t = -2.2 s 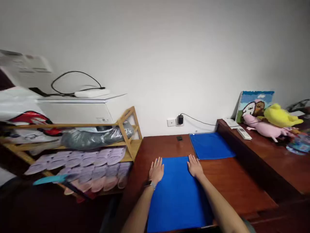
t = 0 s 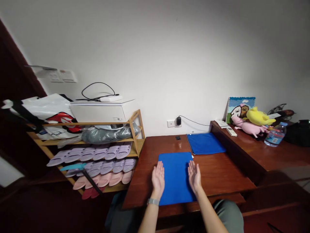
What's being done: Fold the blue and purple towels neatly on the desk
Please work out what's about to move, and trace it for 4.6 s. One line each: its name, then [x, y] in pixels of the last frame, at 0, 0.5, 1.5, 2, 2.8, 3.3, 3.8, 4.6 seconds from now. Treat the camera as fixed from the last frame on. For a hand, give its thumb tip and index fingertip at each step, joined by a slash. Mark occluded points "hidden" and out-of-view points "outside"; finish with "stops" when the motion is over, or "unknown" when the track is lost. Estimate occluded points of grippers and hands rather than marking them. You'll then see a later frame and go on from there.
blue towel: [176, 178] [176, 178] [176, 178] [178, 177] [174, 177] [178, 182] [184, 179] [202, 138]
left hand: [154, 168]/[160, 160] [169, 171]/[172, 165] [177, 180]/[178, 173] [170, 186]/[168, 176] [177, 195]/[176, 186] [166, 159]/[165, 158] unknown
right hand: [197, 164]/[190, 158] [184, 170]/[179, 166] [175, 178]/[174, 172] [187, 183]/[188, 174] [183, 180]/[178, 172] [204, 174]/[204, 178] [209, 166]/[209, 168] [211, 131]/[211, 125]

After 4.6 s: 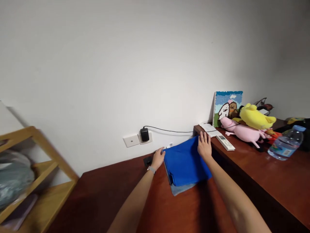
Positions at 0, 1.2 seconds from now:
left hand: [166, 149]/[166, 146] [177, 179]/[176, 172]
right hand: [199, 144]/[197, 135] [201, 173]/[203, 179]

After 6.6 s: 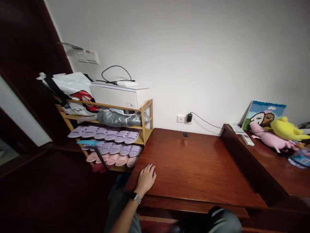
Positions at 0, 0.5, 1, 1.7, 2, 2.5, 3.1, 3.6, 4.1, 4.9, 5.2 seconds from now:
blue towel with white tag: hidden hidden [166, 128] [164, 127] [166, 128] [173, 105] [197, 139] [182, 180] [184, 182] [199, 188] [191, 180]
left hand: [153, 172]/[155, 167] [150, 168]/[153, 163] [149, 171]/[152, 164] [147, 176]/[152, 166] [148, 173]/[152, 166] [149, 169]/[152, 164] [179, 157]/[180, 156] [159, 169]/[160, 161] [142, 167]/[145, 164] [134, 148]/[132, 145] [151, 143]/[149, 143]

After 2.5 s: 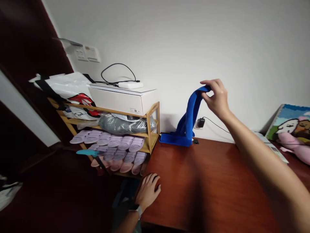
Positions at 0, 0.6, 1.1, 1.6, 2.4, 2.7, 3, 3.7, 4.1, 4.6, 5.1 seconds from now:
blue towel with white tag: [191, 115] [232, 173] [198, 207] [200, 210] outside [217, 223] [208, 204] [201, 193] [203, 191] stops
left hand: [156, 184]/[160, 178] [194, 176]/[194, 173] [169, 186]/[169, 175] [149, 182]/[152, 177] [139, 171]/[138, 162] [159, 157]/[156, 154] [165, 159]/[163, 159] [161, 159]/[164, 155] [167, 164]/[167, 157] [166, 163]/[166, 155] [180, 163]/[180, 157]
right hand: [202, 93]/[201, 86] [296, 102]/[290, 100] [254, 202]/[255, 198] outside/[235, 226] outside [304, 197]/[292, 198] [262, 182]/[256, 185] [241, 171]/[240, 167] [174, 170]/[174, 161] [234, 173]/[236, 167] [199, 167]/[199, 160]

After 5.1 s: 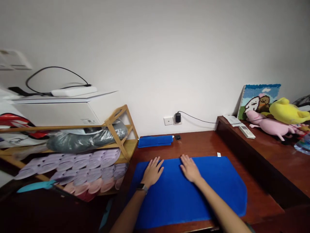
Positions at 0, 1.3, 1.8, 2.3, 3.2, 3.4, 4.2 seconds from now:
left hand: [162, 167]/[163, 160] [120, 211]/[118, 207] [126, 208]/[128, 201] [122, 212]/[125, 210] [145, 178]/[146, 170] [153, 170]/[153, 163] [153, 170]/[153, 162]
right hand: [181, 166]/[181, 157] [240, 190]/[242, 195] [240, 190]/[239, 187] [257, 207]/[254, 202] [191, 179]/[189, 169] [161, 174]/[161, 164] [219, 162]/[220, 156]

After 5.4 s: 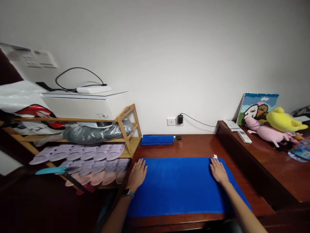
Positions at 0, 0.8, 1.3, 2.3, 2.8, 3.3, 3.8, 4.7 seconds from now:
left hand: [147, 166]/[147, 160] [146, 164]/[144, 158] [171, 186]/[172, 176] [131, 192]/[131, 182] [130, 193]/[132, 186] [154, 182]/[155, 173] [173, 173]/[175, 165] [151, 165]/[150, 158]
right hand: [210, 164]/[210, 158] [220, 164]/[221, 158] [188, 188]/[188, 177] unknown

